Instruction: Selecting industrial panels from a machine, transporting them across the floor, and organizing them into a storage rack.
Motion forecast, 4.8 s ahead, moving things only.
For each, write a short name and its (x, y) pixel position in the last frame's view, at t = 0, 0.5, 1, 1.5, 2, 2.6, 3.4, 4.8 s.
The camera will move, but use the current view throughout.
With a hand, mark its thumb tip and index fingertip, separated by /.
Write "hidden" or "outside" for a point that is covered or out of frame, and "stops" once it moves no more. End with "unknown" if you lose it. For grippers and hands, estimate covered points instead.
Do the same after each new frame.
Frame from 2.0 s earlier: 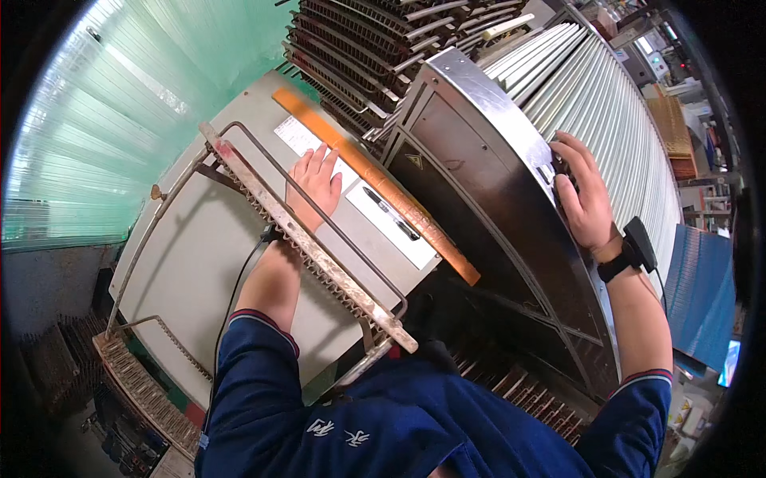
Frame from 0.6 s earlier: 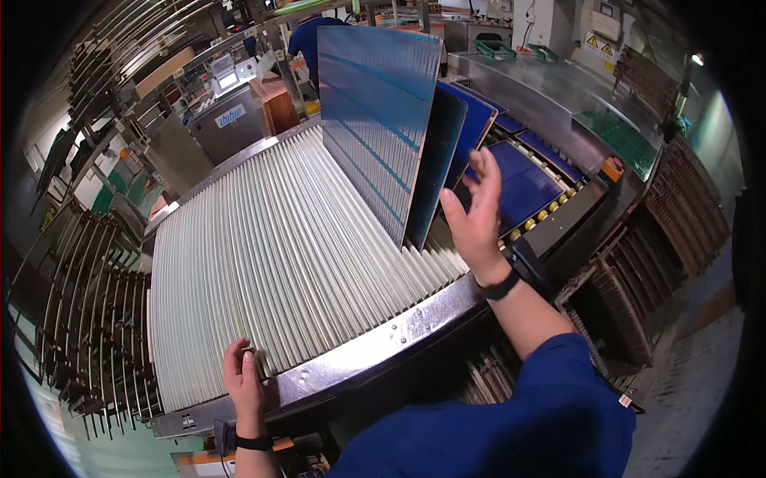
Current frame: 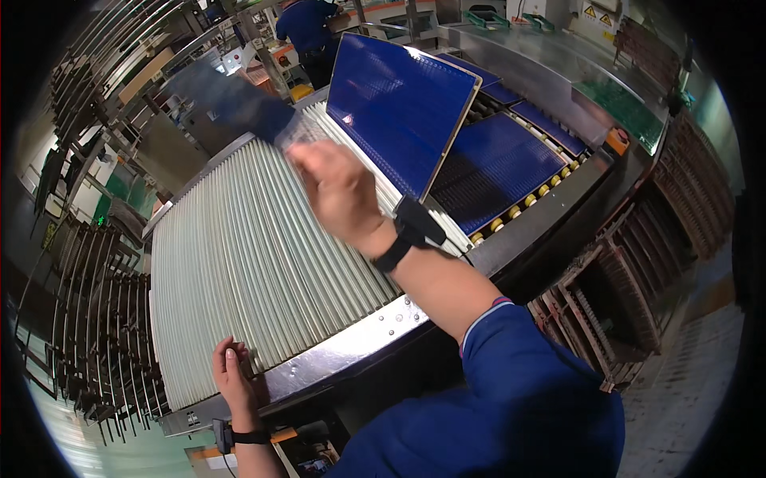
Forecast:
light blue copper-patterned panels: (233, 105) (245, 279) (247, 283) (244, 283) (252, 278) (252, 277) (250, 277) (221, 281)
dark blue panel: (497, 167) (497, 167) (486, 169) (484, 172) (489, 162) (499, 131) (524, 122) (484, 156)
left hand: (227, 352)/(229, 340) (237, 382)/(237, 357) (215, 373)/(220, 356) (212, 375)/(218, 360) (215, 371)/(222, 355) (214, 375)/(220, 357) (215, 374)/(221, 358) (198, 374)/(205, 355)
right hand: (305, 165)/(297, 157) (335, 331)/(320, 308) (527, 165)/(536, 175) (522, 168)/(526, 173) (534, 162)/(527, 159) (552, 150)/(552, 141) (558, 58)/(555, 50) (541, 130)/(535, 112)

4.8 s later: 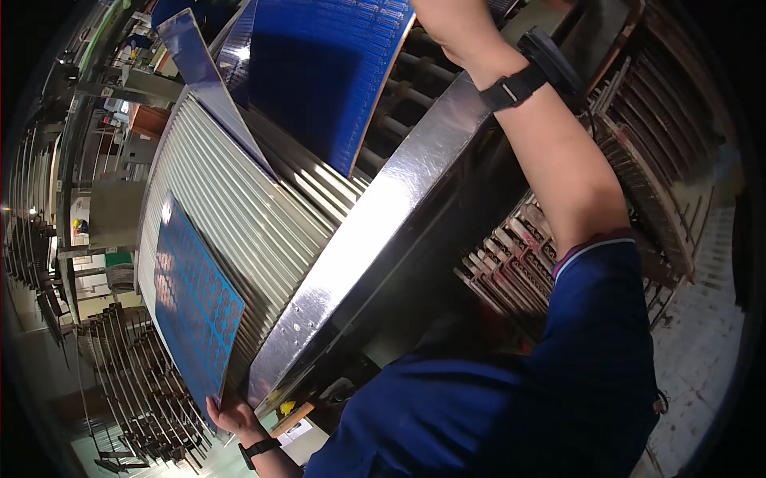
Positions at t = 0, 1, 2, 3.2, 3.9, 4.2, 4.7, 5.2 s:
dark blue panel: (323, 66) (355, 47) outside stops
dark blue panel: (215, 96) (215, 96) (215, 96) (215, 96) (215, 96) (208, 77) (234, 56) (255, 58)
right hand: outside outside (477, 41)/(485, 37) (282, 307)/(273, 289) (273, 198)/(262, 144) (232, 71)/(239, 71) (260, 37)/(267, 54) (290, 56)/(292, 56)

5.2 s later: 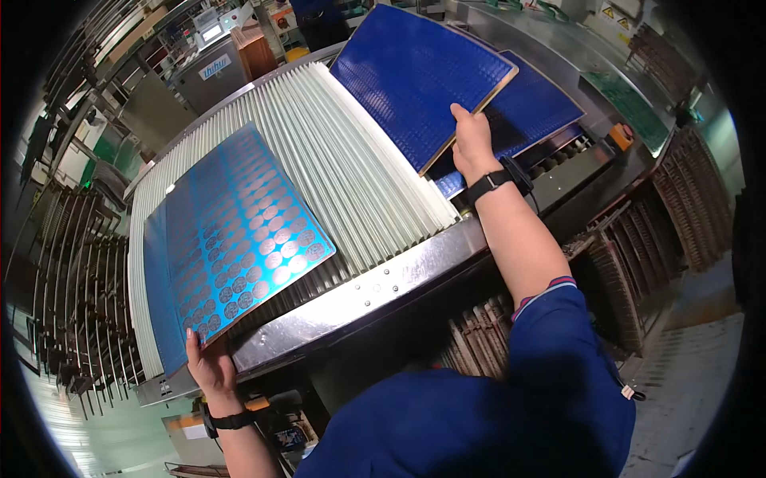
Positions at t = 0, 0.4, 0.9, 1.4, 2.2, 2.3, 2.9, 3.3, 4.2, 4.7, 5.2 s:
light blue copper-patterned panels: (230, 239) (197, 273) (165, 416) outside hidden hidden hidden hidden outside outside outside
left hand: (187, 331)/(195, 311) (193, 347)/(197, 330) outside outside outside outside outside outside outside outside unknown
right hand: (455, 104)/(451, 104) (427, 147)/(417, 136) (211, 267)/(208, 272) (131, 430)/(130, 432) unknown

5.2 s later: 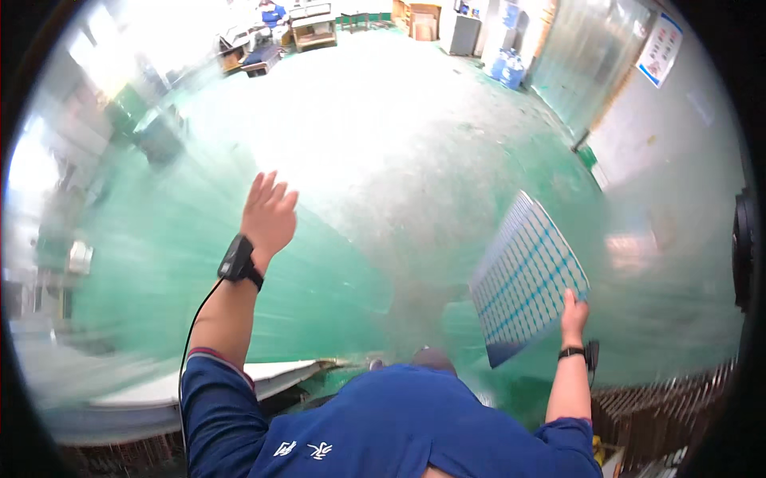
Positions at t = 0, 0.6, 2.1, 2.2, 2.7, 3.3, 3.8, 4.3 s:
light blue copper-patterned panels: (524, 277) (463, 204) (225, 54) (224, 53) (204, 52) (208, 53) (197, 64) (188, 65)
clear plastic strip curtain: (239, 239) (232, 283) hidden hidden hidden hidden hidden hidden
left hand: (290, 211)/(295, 193) (242, 290)/(232, 286) (202, 96)/(200, 100) (201, 89)/(200, 92) (187, 89)/(186, 92) (168, 100)/(167, 103) (166, 117)/(166, 120) (160, 99)/(160, 102)
right hand: (567, 291)/(566, 296) (480, 198)/(488, 197) (266, 36)/(265, 41) (260, 38)/(260, 42) (225, 38)/(226, 42) (218, 52)/(219, 54) (204, 62)/(207, 63) (196, 66)/(197, 67)

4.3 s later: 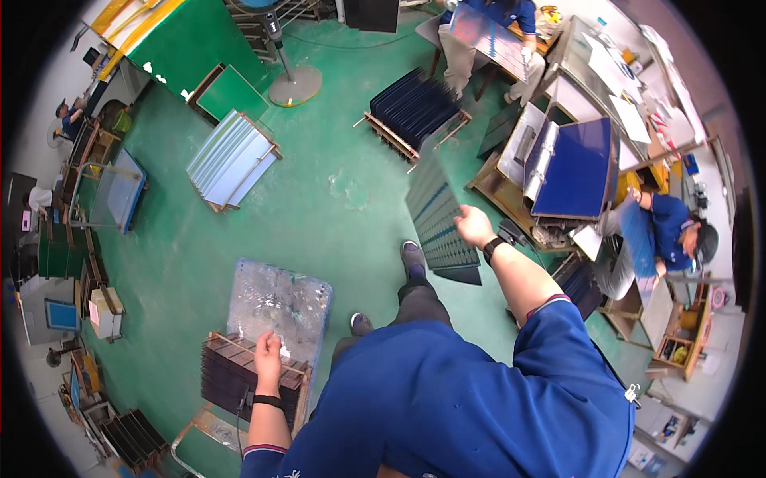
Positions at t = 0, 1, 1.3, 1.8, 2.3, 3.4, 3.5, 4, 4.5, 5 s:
light blue copper-patterned panels: (440, 215) (452, 159) (459, 173) (445, 178) hidden hidden hidden hidden hidden hidden
left hand: (276, 340)/(273, 332) (342, 329)/(339, 325) (348, 327)/(344, 322) (362, 377)/(356, 372) outside outside outside outside outside outside
right hand: (457, 220)/(460, 210) (477, 172)/(474, 174) (488, 180)/(490, 182) (404, 272)/(414, 270) (320, 327)/(321, 325) (247, 464)/(248, 460) (249, 468)/(249, 465) outside outside outside

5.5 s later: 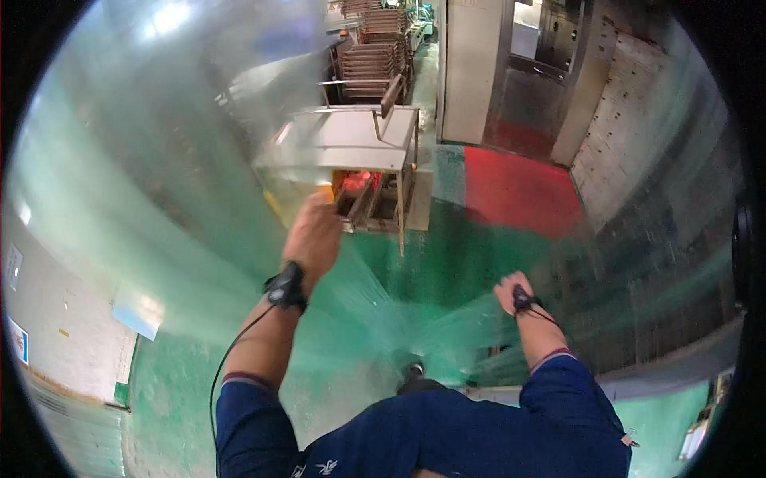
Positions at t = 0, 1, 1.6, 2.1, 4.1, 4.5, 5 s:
dark blue panel: hidden hidden hidden hidden (300, 67) (306, 42) (295, 35)
clear plastic strip curtain: (275, 203) (159, 274) (159, 274) (159, 274) hidden hidden hidden
left hand: (330, 230)/(331, 223) (397, 112)/(393, 105) (354, 89)/(347, 90) (340, 103)/(332, 104) (267, 72)/(259, 75) (270, 71)/(264, 73) (271, 71)/(266, 72)
right hand: (501, 291)/(501, 291) (546, 264)/(549, 268) (521, 161)/(520, 163) (484, 117)/(485, 119) (303, 59)/(302, 60) (308, 33)/(304, 35) (296, 21)/(298, 24)

